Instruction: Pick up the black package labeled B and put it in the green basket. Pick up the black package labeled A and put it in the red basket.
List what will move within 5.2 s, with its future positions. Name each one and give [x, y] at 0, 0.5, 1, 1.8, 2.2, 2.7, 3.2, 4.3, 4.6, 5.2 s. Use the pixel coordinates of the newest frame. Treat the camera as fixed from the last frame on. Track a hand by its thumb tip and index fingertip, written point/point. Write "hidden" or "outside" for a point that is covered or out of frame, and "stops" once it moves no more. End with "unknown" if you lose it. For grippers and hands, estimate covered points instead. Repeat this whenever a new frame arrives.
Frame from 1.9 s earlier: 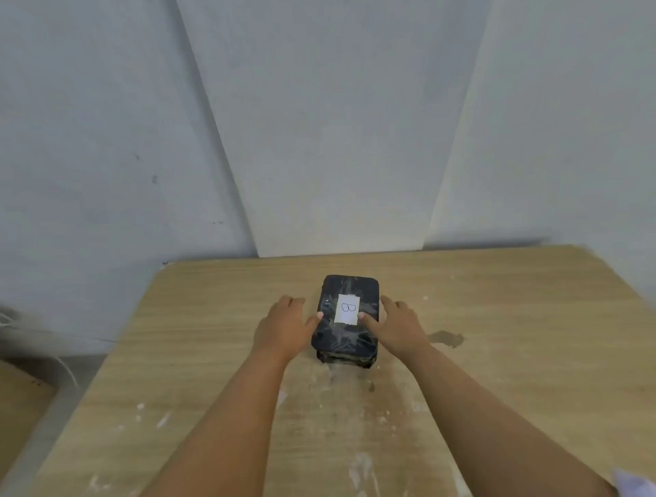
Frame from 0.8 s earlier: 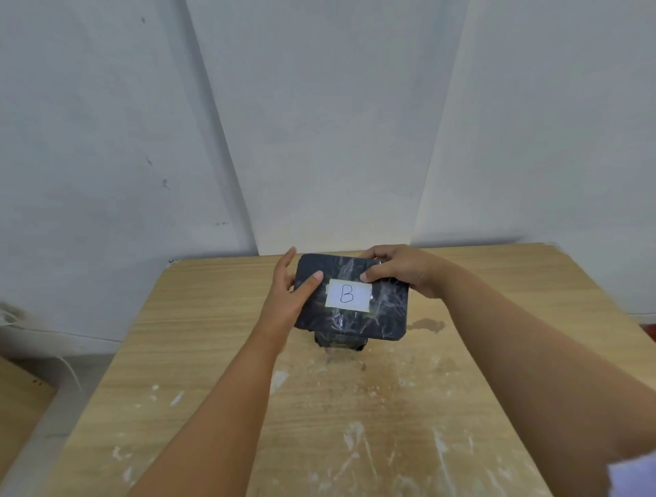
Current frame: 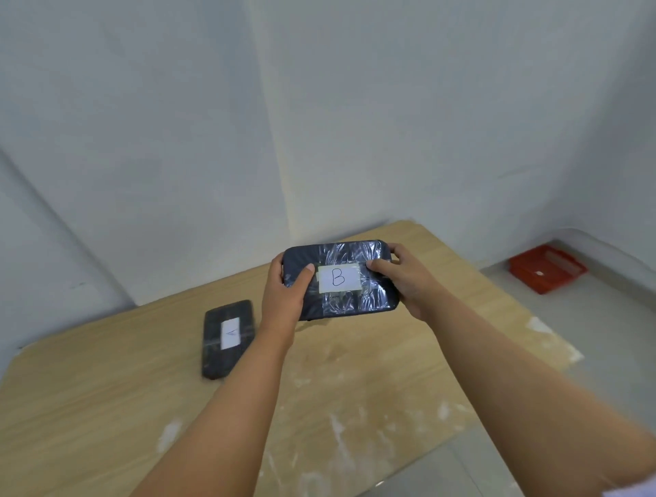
black package labeled B: [340, 279] [543, 253] [568, 215] [504, 209] [460, 274] [441, 305] [447, 300] [601, 241] hidden hidden
left hand: [312, 264]/[297, 250] [550, 228]/[534, 215] [578, 186]/[561, 180] [503, 194]/[494, 198] [459, 273]/[452, 271] [442, 304]/[435, 302] [446, 298]/[435, 294] [501, 231]/[477, 217] [462, 295]/[433, 278] [260, 355]/[240, 336]
right hand: [367, 265]/[372, 254] [605, 232]/[603, 224] [617, 189]/[614, 188] [525, 191]/[520, 191] [474, 260]/[476, 261] [455, 295]/[456, 294] [464, 288]/[461, 283] [527, 202]/[505, 186] [494, 237]/[471, 220] [325, 279]/[311, 264]

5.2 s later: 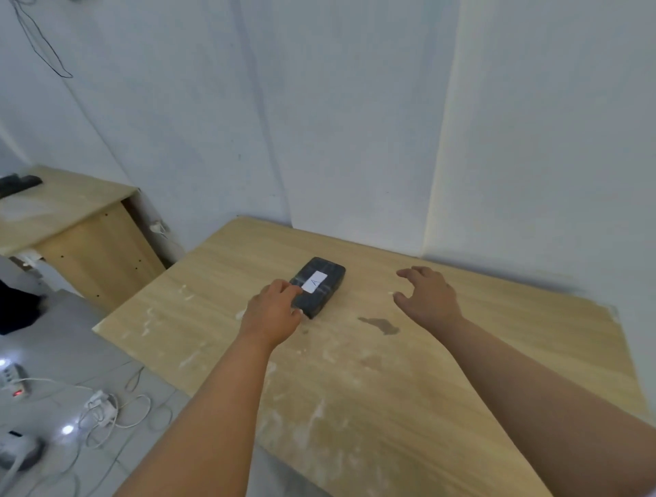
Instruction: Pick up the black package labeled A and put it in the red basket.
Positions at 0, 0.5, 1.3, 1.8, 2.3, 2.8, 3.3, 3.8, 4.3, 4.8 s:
black package labeled A: [315, 284] [315, 284] [320, 252] [315, 226] [335, 244] [566, 371] outside hidden hidden outside
left hand: [297, 309]/[299, 287] [277, 277]/[285, 263] [302, 251]/[307, 244] [298, 202]/[307, 199] [319, 211]/[323, 216] [557, 315]/[549, 316] outside unknown
right hand: [396, 295]/[398, 274] [331, 282]/[345, 271] [325, 264]/[341, 268] [344, 210]/[351, 215] [369, 236]/[372, 237] outside/[644, 396] outside unknown

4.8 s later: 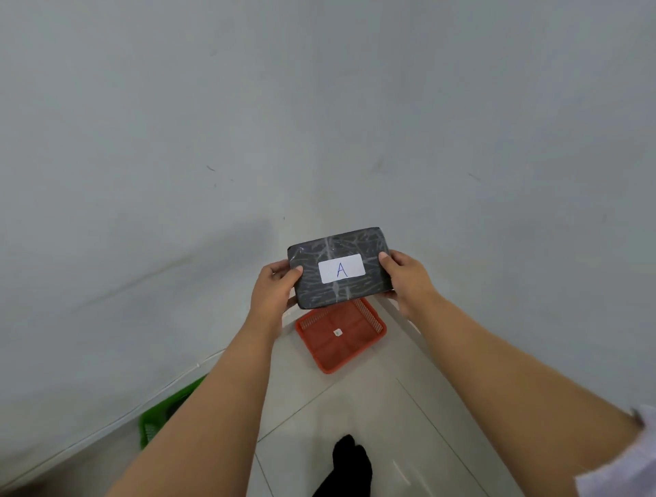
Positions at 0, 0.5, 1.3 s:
black package labeled A: [339, 267] [344, 247] [332, 321]
left hand: [301, 268]/[292, 264] [317, 251]/[313, 249] [323, 331]/[318, 325]
right hand: [383, 254]/[374, 253] [370, 234]/[368, 237] [344, 309]/[344, 311]

